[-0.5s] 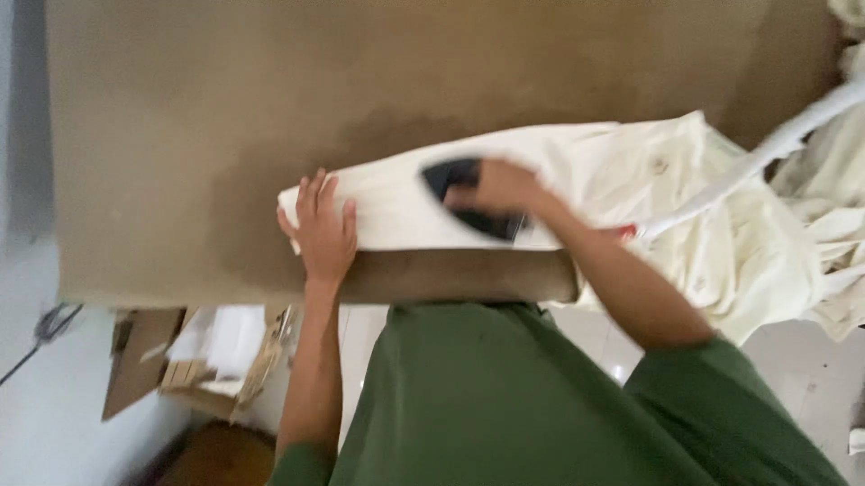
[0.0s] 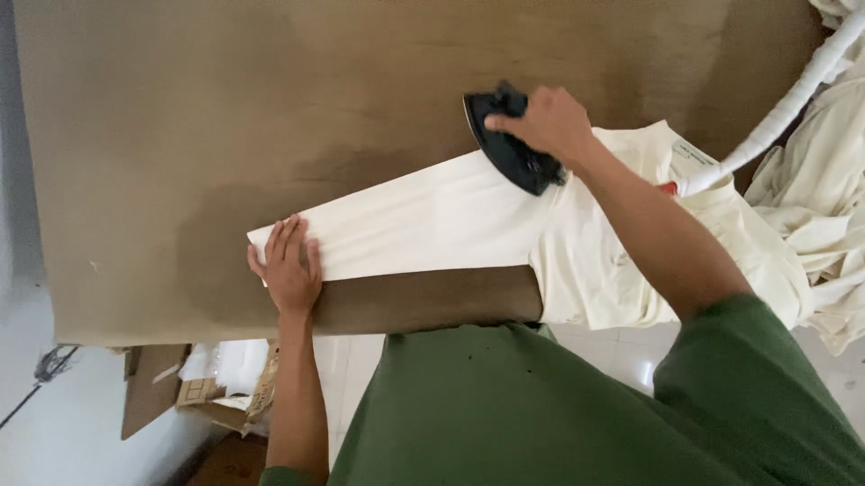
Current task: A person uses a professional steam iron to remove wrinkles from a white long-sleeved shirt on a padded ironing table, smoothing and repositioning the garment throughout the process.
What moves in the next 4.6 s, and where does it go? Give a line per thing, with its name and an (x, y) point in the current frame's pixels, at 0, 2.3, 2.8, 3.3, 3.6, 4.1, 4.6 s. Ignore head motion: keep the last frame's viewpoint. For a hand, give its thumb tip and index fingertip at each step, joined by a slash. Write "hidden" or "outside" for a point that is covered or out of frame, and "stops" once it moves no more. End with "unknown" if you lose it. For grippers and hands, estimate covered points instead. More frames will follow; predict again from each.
black steam iron: (512, 140) hidden hidden hidden hidden (561, 18) (561, 18)
white embroidered long-sleeved shirt: (635, 229) (459, 220) (454, 223) (445, 225) (448, 226) (450, 213) (458, 220)
left hand: (311, 240)/(302, 223) (179, 105)/(141, 91) (175, 222)/(155, 207) (291, 319)/(266, 316) (261, 320)/(255, 322) (284, 321)/(264, 314) (397, 185)/(386, 161)
right hand: (484, 119)/(528, 126) (644, 84)/(659, 82) (682, 253)/(688, 252) (574, 299)/(584, 308) (613, 303)/(618, 303) (621, 310)/(641, 306) (539, 160)/(547, 140)

